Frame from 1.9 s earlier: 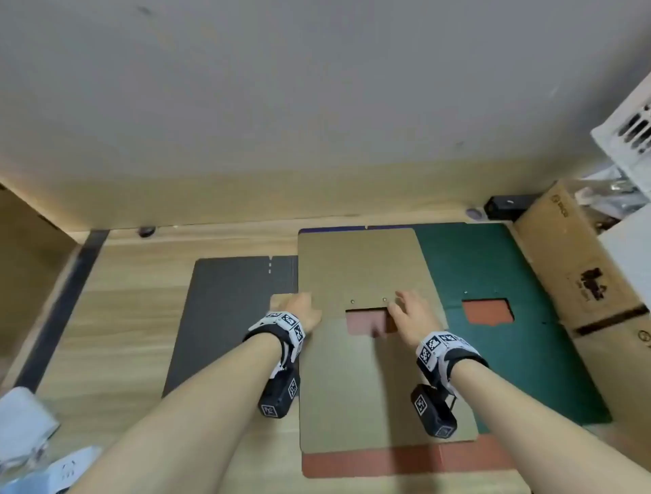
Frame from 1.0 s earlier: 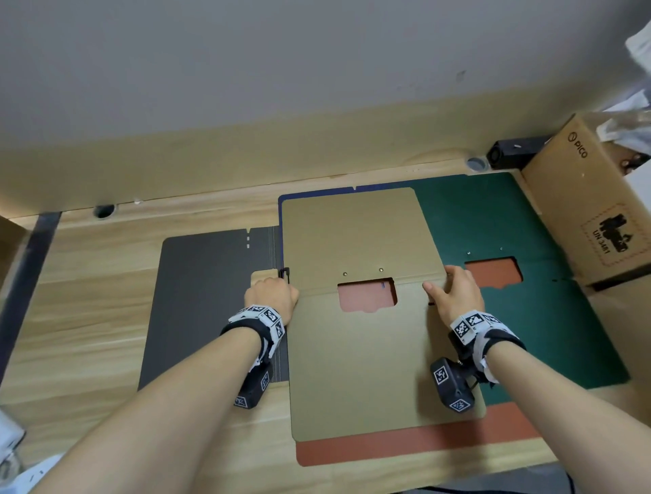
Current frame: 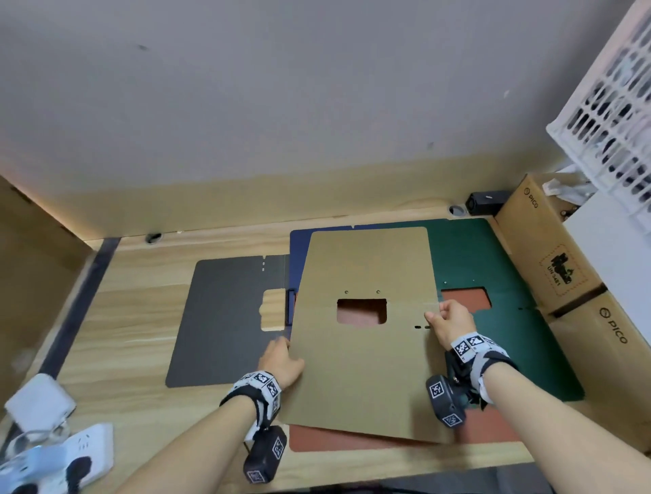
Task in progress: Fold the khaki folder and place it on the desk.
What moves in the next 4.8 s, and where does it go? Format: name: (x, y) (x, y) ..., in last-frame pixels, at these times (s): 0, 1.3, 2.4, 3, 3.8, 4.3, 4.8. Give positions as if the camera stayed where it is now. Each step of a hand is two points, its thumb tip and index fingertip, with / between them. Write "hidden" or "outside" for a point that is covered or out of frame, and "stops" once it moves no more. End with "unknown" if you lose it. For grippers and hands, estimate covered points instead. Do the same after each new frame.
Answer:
khaki folder: (366, 329) (307, 281) (316, 239) (353, 317) (330, 330) (328, 331) (320, 333)
left hand: (300, 361)/(290, 348) (219, 244)/(214, 241) (245, 197)/(245, 184) (239, 280)/(219, 276) (231, 349)/(225, 344) (234, 351)/(229, 342) (233, 337)/(230, 332)
right hand: (428, 314)/(437, 312) (383, 201)/(357, 201) (340, 156)/(332, 158) (341, 251)/(344, 256) (329, 279)/(322, 267) (380, 335)/(373, 312) (370, 368)/(365, 342)

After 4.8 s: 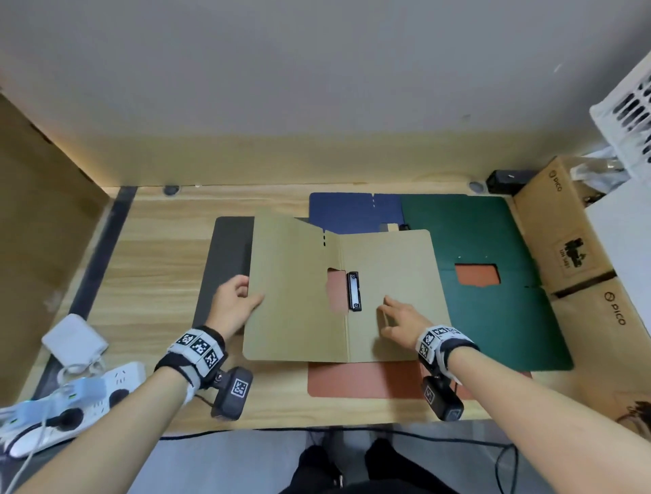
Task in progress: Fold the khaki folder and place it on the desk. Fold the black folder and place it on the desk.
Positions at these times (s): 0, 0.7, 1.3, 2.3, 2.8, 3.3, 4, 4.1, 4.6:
khaki folder: (344, 295) (407, 293) (395, 294) (391, 280) stops
black folder: (229, 255) (229, 255) (229, 255) (269, 278) (268, 293) (257, 282) (227, 268) (224, 267) (259, 260)
left hand: (263, 293)/(261, 288) (370, 300)/(370, 295) (342, 321)/(343, 317) (312, 262)/(300, 271) (265, 261)/(252, 269) (158, 294)/(125, 289) (96, 264)/(82, 256) (106, 253)/(95, 246) (206, 230)/(212, 237)
right hand: (385, 330)/(381, 306) (441, 262)/(425, 277) (426, 287)/(424, 271) (341, 280)/(330, 256) (310, 280)/(314, 254) (257, 299)/(262, 258) (227, 286)/(232, 251) (227, 278)/(233, 252) (281, 229)/(278, 252)

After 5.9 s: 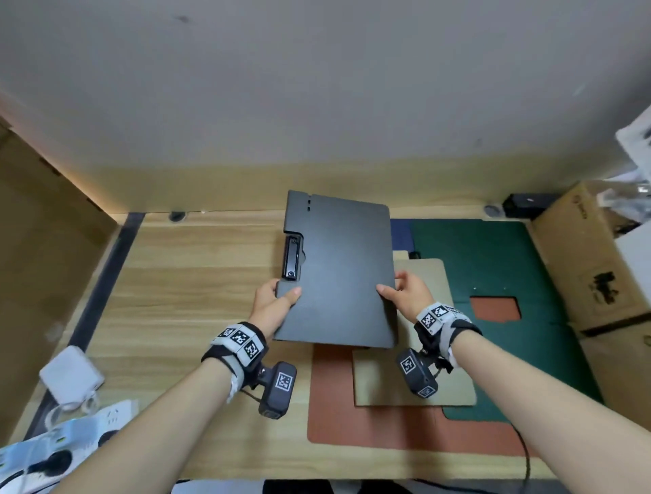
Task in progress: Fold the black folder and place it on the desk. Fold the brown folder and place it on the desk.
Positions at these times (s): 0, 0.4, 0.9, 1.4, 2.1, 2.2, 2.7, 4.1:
khaki folder: (412, 341) (412, 341) (413, 373) (414, 407) (312, 354) (298, 352) hidden hidden
black folder: (339, 270) (408, 323) (413, 330) (404, 331) (290, 289) (275, 288) (247, 288) (261, 283)
left hand: (299, 292)/(296, 289) (372, 352)/(365, 345) (373, 360)/(354, 339) (363, 345)/(357, 348) (254, 309)/(243, 296) (242, 305)/(233, 291) (212, 307)/(207, 291) (274, 287)/(272, 270)
right hand: (377, 288)/(388, 281) (447, 333)/(458, 321) (448, 343)/(460, 330) (442, 343)/(452, 329) (328, 309)/(343, 286) (314, 311)/(329, 290) (274, 330)/(305, 298) (407, 313)/(406, 299)

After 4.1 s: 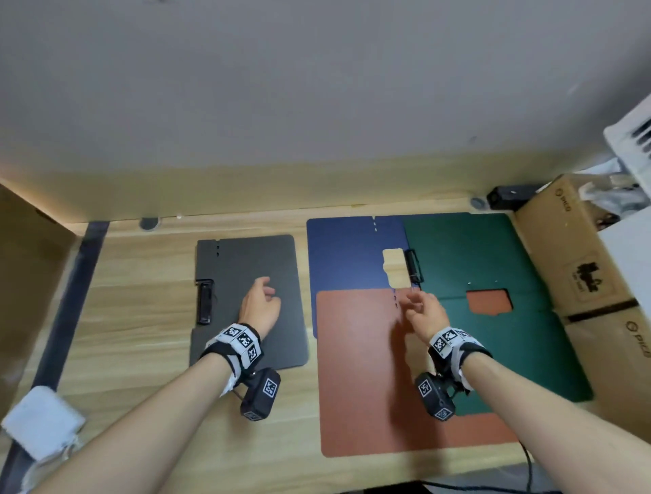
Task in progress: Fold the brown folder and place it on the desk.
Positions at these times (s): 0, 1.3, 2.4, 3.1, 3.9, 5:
brown folder: (392, 372) (415, 344) (395, 372) (396, 374) (333, 376) (387, 362)
left hand: (273, 300)/(268, 280) (445, 353)/(431, 366) (322, 387)/(312, 383) (328, 370)/(323, 367) (231, 371)/(233, 356) (338, 359)/(331, 349)
right hand: (411, 315)/(407, 300) (451, 332)/(473, 312) (446, 346)/(465, 312) (443, 369)/(452, 330) (386, 381)/(382, 338) (426, 347)/(421, 335)

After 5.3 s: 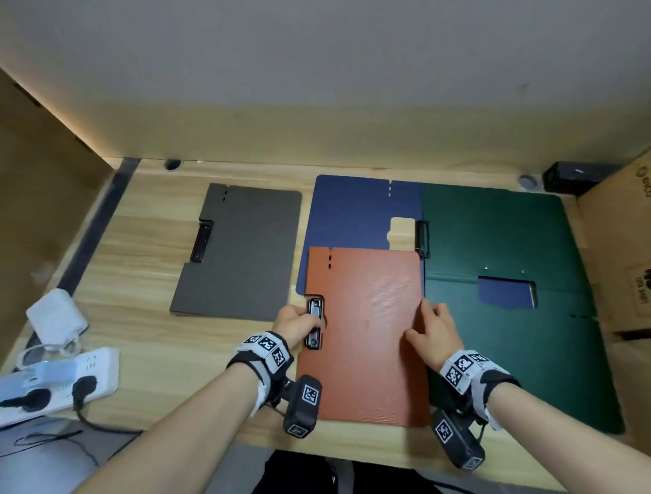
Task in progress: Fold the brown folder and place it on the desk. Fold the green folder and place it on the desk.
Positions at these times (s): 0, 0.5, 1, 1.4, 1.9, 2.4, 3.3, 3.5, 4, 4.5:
brown folder: (364, 334) (308, 297) (243, 249) (237, 247) (239, 249) stops
green folder: (509, 306) (509, 306) (509, 306) (509, 306) (509, 306) (509, 306) (491, 300) (489, 301) (501, 303) (444, 295)
left hand: (320, 328)/(316, 323) (259, 267)/(263, 269) (187, 243)/(195, 223) (193, 237)/(195, 222) (198, 235)/(194, 224) (263, 228)/(265, 216) (432, 238)/(408, 249) (430, 235)/(413, 246) (432, 231)/(415, 244) (403, 248)/(394, 247)
right hand: (409, 335)/(420, 317) (351, 295)/(366, 280) (282, 249)/(299, 236) (273, 254)/(297, 237) (274, 253)/(298, 240) (385, 261)/(398, 252) (478, 267)/(480, 291) (480, 265)/(479, 289) (492, 267)/(492, 280) (438, 271)/(439, 280)

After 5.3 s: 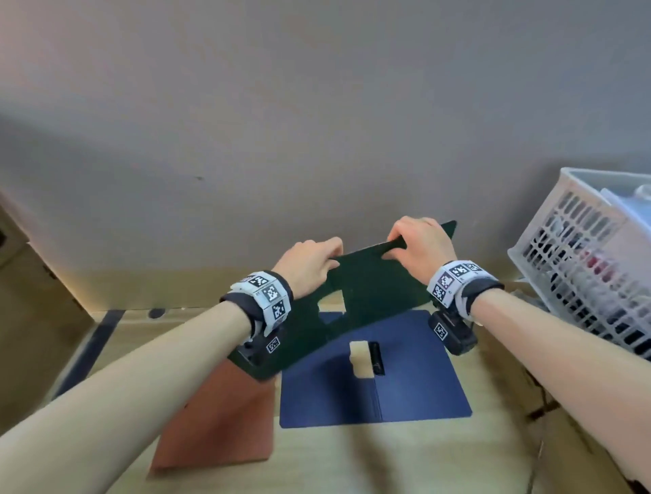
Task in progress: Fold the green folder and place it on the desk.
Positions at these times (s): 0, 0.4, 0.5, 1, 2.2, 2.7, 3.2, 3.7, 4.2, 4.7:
green folder: (351, 295) (347, 307) (337, 335) (333, 382) (331, 391) (363, 384) (383, 384) (369, 397) (312, 383) (242, 389)
left hand: (336, 264)/(334, 260) (281, 327)/(309, 311) (283, 353)/(311, 336) (282, 440)/(307, 405) (237, 425)/(232, 413) (326, 362)/(330, 372) (349, 396)/(358, 398) (346, 434)/(334, 426) (266, 422)/(255, 409) (178, 435)/(165, 427)
right hand: (384, 253)/(392, 245) (392, 309)/(398, 307) (391, 335)/(399, 333) (391, 450)/(397, 435) (353, 425)/(354, 387) (375, 362)/(373, 372) (419, 376)/(418, 378) (408, 407)/(416, 399) (335, 403)/(354, 398) (256, 405)/(274, 398)

